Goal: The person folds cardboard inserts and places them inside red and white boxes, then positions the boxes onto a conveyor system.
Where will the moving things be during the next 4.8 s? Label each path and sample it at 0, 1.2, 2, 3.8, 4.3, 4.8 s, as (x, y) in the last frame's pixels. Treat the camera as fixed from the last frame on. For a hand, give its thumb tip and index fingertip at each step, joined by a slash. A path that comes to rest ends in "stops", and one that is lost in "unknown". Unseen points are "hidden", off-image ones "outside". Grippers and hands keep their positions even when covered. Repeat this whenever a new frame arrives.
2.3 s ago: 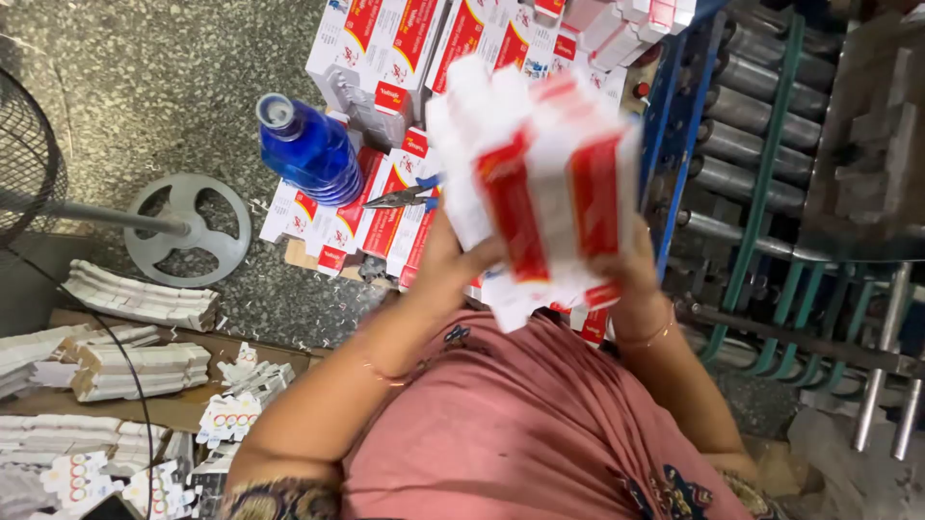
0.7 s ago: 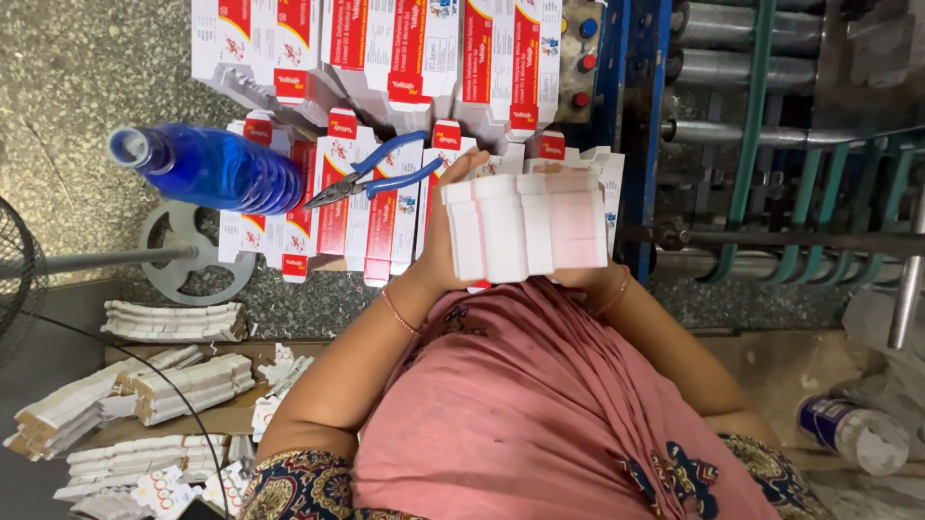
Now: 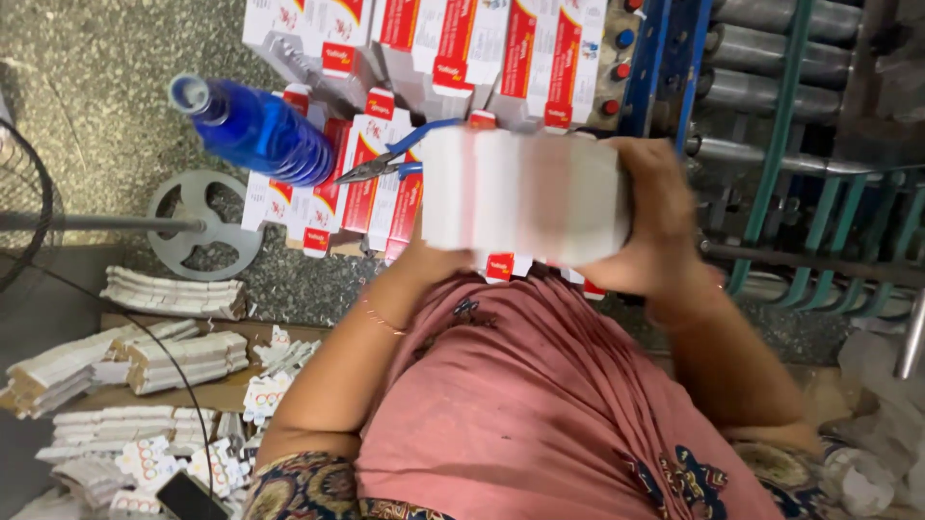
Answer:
stack of flat red and white cartons: (523, 195) (489, 204) (660, 234) hidden outside outside
left hand: (498, 246)/(476, 156) (486, 247)/(428, 159) (527, 242)/(547, 245) (465, 214)/(426, 160) (465, 217)/(427, 165) (454, 219)/(420, 168)
right hand: (542, 237)/(601, 149) (516, 248)/(551, 165) (694, 292)/(633, 238) unknown

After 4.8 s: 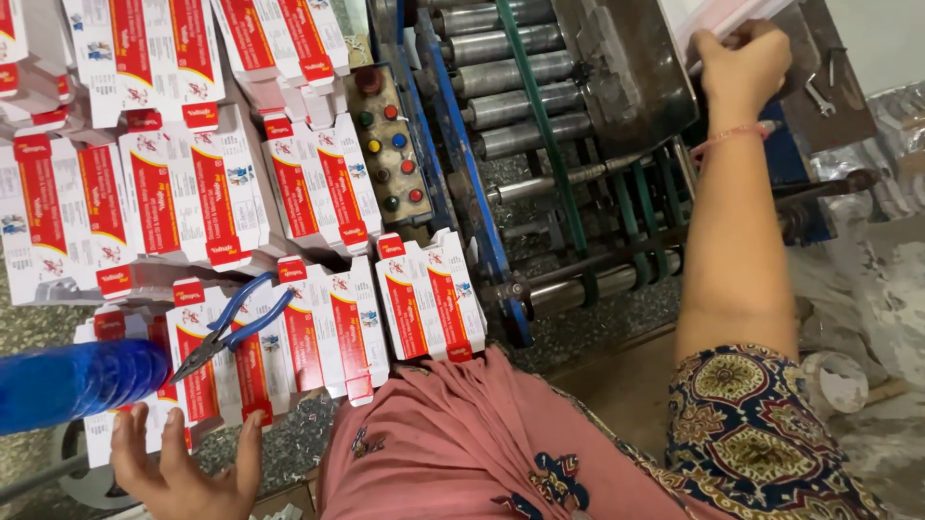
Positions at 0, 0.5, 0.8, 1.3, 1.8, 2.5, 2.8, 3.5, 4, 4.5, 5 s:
stack of flat red and white cartons: (720, 14) (711, 36) (711, 36) (711, 36) hidden hidden hidden hidden hidden hidden hidden
left hand: (255, 418)/(171, 413) (259, 420)/(194, 403) (282, 411)/(240, 387) (293, 383)/(279, 360) (283, 380)/(279, 375) (284, 379)/(281, 374) stops
right hand: (698, 36)/(732, 38) (692, 84)/(713, 60) (615, 185)/(617, 182) (588, 207)/(596, 207) (588, 210)/(601, 207) (578, 213)/(601, 214) (578, 213)/(603, 214) (573, 222)/(605, 220) (573, 219)/(603, 220) stops

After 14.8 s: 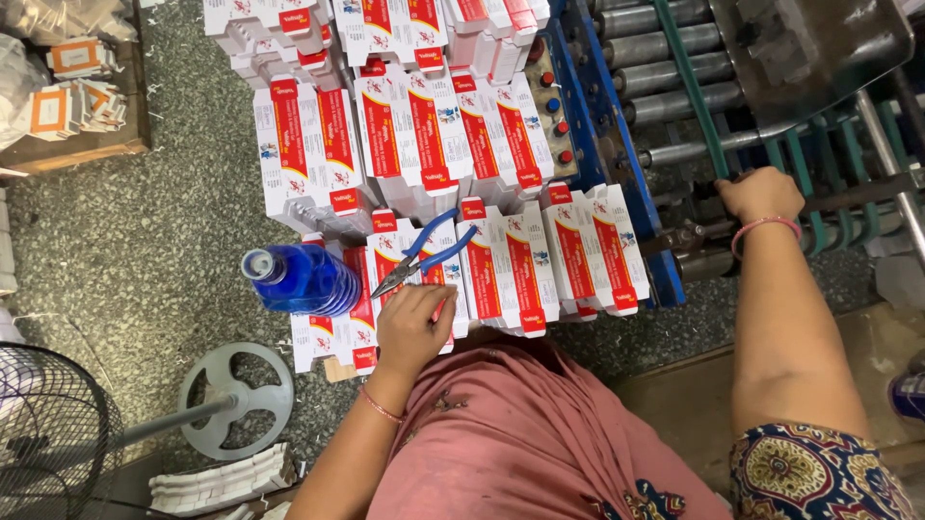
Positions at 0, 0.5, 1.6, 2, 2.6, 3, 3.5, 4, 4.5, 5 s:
stack of flat red and white cartons: (412, 127) (412, 127) (412, 127) (412, 127) (412, 127) (418, 151) (427, 169) (418, 176) (467, 216) (497, 244)
left hand: (450, 297)/(450, 290) (451, 296)/(450, 289) (454, 296)/(453, 289) (454, 298)/(445, 280) (462, 222)/(408, 212) (455, 213)/(418, 201) (462, 258)/(411, 247) (412, 210)/(425, 220) (435, 269)/(420, 236) (448, 326)/(430, 288)
right hand: (716, 186)/(737, 190) (716, 188)/(736, 191) (720, 187)/(742, 187) (712, 195)/(736, 193) (716, 196)/(737, 195) (721, 196)/(741, 196) (726, 195)/(744, 193) (719, 193)/(739, 190) (719, 192)/(732, 191) (540, 309)/(555, 216)

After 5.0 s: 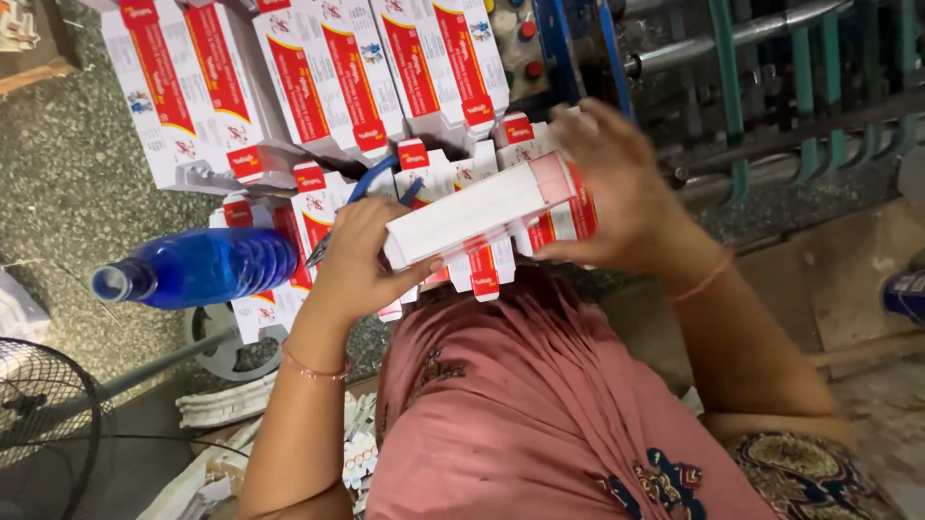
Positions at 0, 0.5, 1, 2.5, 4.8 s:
stack of flat red and white cartons: (480, 214) (505, 242) (508, 253) (283, 296) hidden
left hand: (438, 263)/(414, 220) (485, 268)/(442, 225) (516, 272)/(445, 179) (321, 308)/(276, 236) (312, 304)/(234, 286)
right hand: (545, 242)/(568, 127) (547, 242)/(559, 192) (538, 249)/(568, 165) (470, 317)/(454, 231) unknown

